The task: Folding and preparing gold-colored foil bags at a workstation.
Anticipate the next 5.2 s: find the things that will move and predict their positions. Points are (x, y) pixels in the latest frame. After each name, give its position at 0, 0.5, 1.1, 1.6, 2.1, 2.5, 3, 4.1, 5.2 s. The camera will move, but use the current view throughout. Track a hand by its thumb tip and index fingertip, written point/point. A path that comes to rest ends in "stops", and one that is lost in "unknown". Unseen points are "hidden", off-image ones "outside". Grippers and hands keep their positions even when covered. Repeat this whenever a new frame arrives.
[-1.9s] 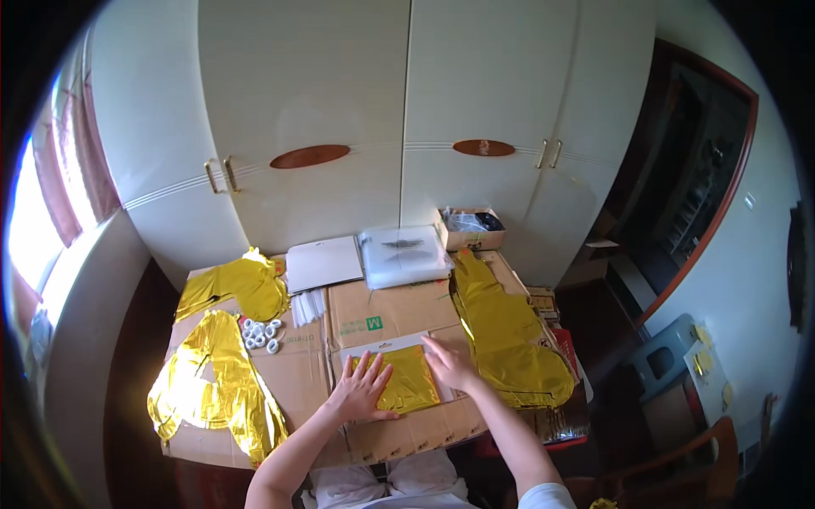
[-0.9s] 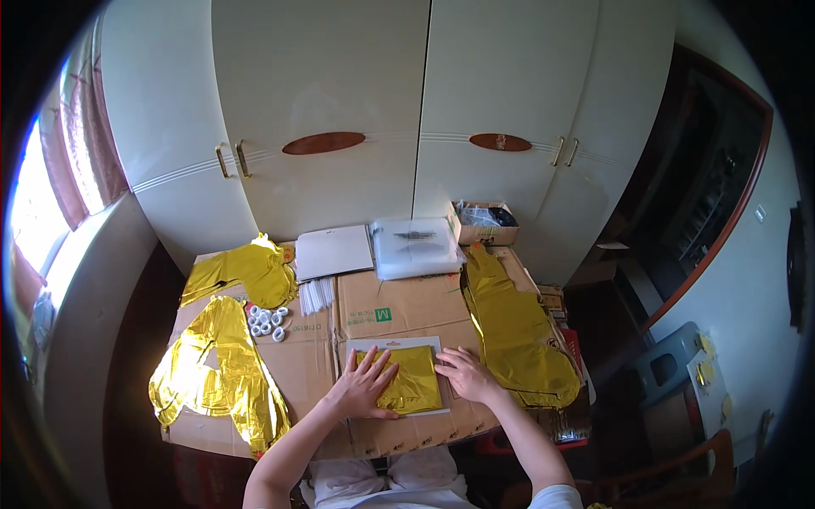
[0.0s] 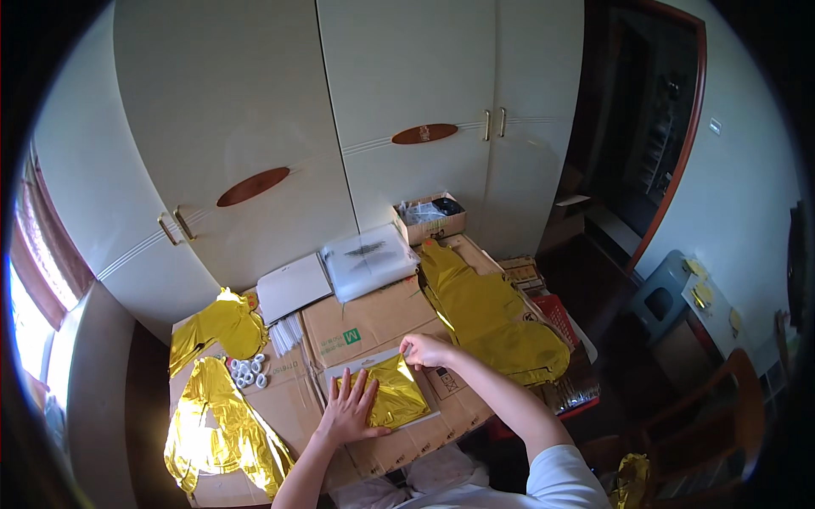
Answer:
right hand: (405, 361)/(401, 356) (403, 368)/(410, 371) (404, 371)/(415, 374) (409, 372)/(413, 366) (424, 381)/(418, 378) (407, 359)/(410, 353) (402, 371)/(409, 356) (413, 384)/(413, 349) (392, 414)/(381, 372)

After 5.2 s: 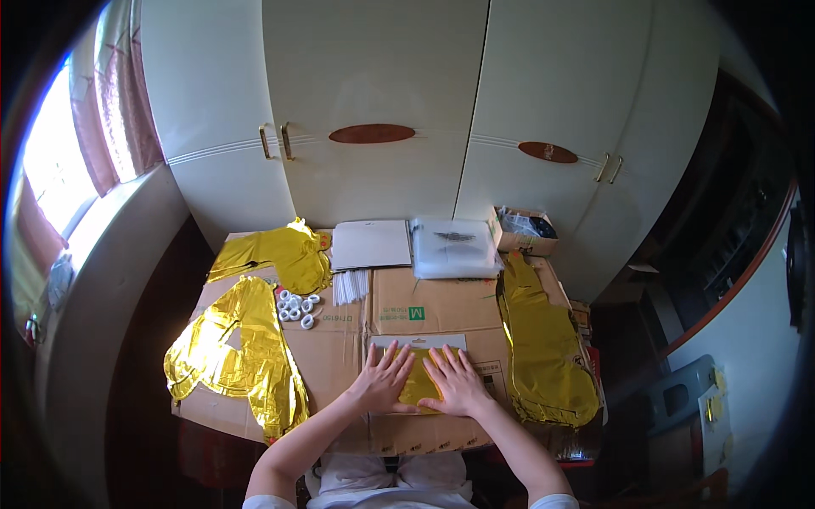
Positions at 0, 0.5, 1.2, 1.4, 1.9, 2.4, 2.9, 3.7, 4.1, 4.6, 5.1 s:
left hand: (416, 410)/(408, 352) (381, 382)/(374, 350) (384, 393)/(384, 368) (378, 375)/(381, 358) (395, 392)/(394, 353) (382, 377)/(378, 343) (376, 348)/(382, 343) (388, 356)/(384, 361) (388, 357)/(383, 367) (392, 358)/(383, 372) (387, 358)/(376, 364)

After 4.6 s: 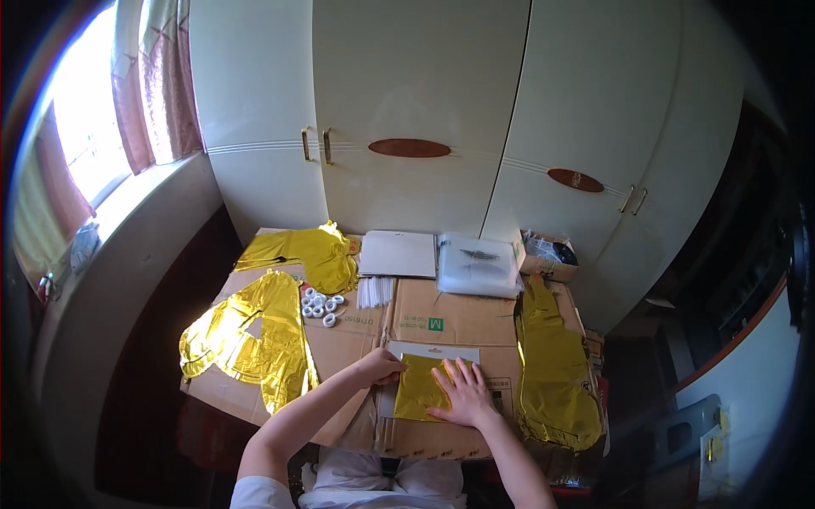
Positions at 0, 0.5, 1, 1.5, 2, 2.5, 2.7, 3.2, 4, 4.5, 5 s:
left hand: (408, 364)/(397, 377) (402, 365)/(391, 370) (400, 374)/(409, 363) (391, 368)/(397, 361) (385, 375)/(397, 367) (387, 368)/(394, 360) (398, 360)/(403, 350) (403, 362)/(404, 362) (403, 363)/(403, 362) (404, 363)/(404, 366) (404, 365)/(406, 369)

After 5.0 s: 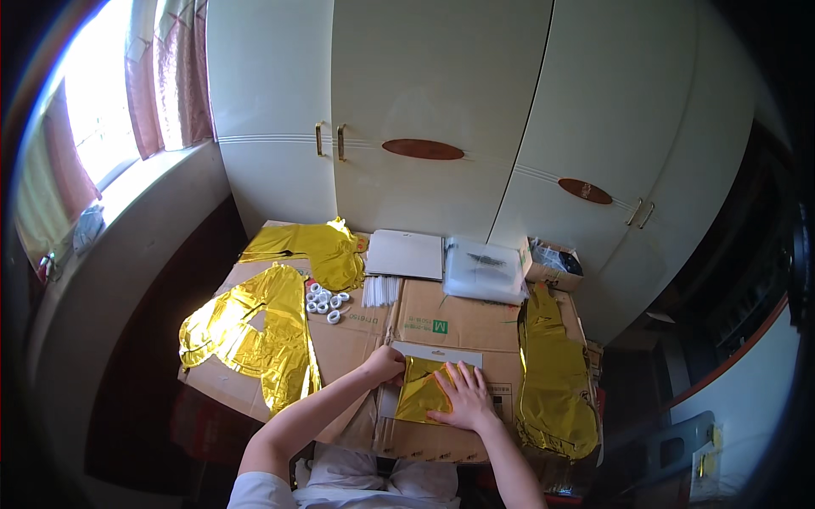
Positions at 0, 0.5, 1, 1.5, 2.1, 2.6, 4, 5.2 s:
left hand: (405, 366)/(407, 370) (413, 363)/(405, 372) (409, 358)/(403, 361) (406, 358)/(401, 352) (406, 364)/(400, 353) (408, 366)/(405, 359) (393, 377)/(390, 363) (385, 377)/(402, 371)

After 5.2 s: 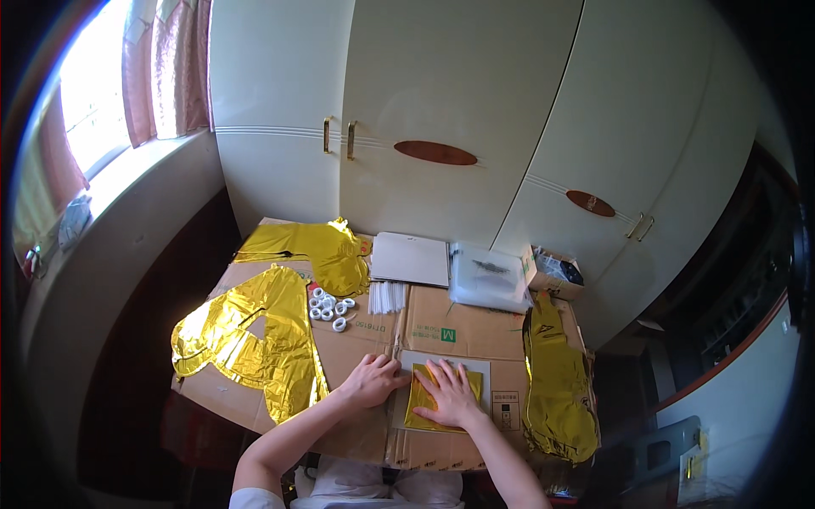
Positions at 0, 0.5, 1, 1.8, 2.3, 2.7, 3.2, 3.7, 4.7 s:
left hand: (393, 386)/(409, 380) (402, 381)/(412, 369) (399, 387)/(409, 369) (411, 422)/(416, 364) (409, 423)/(421, 375) (419, 427)/(428, 377) (422, 427)/(431, 378) (424, 427)/(431, 379) (409, 425)/(417, 367)
right hand: (413, 410)/(418, 370) (412, 410)/(416, 371) (410, 410)/(409, 379) (409, 416)/(426, 361) (467, 377)/(471, 365) (473, 384)/(475, 374) (470, 383)/(474, 380) (442, 399)/(453, 371) (440, 401)/(455, 369)

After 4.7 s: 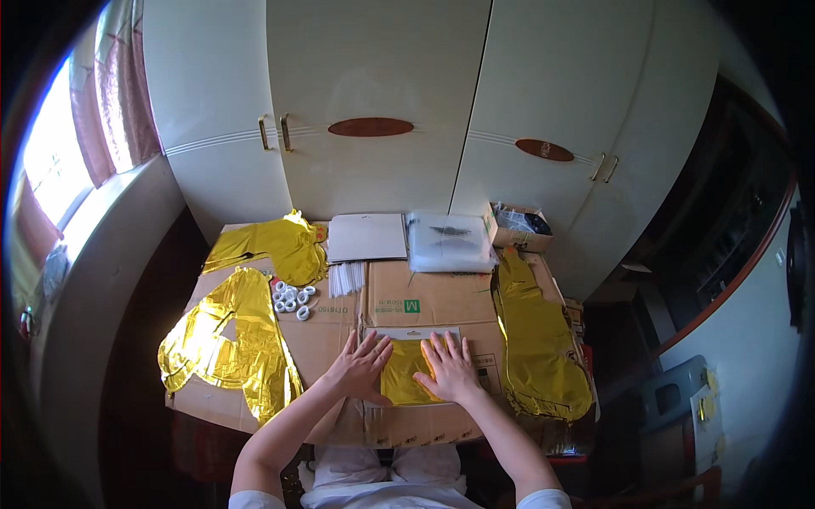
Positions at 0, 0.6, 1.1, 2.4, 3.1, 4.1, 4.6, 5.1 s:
folded gold foil balloon: (414, 373) hidden hidden (415, 323) (415, 355) (421, 366) (421, 384) (420, 393)
left hand: (389, 403)/(387, 343) (380, 399)/(380, 333) (379, 385)/(372, 341) (384, 318)/(390, 309) (375, 387)/(371, 374) (392, 402)/(388, 390) (384, 415)/(390, 409) (378, 412)/(390, 403)

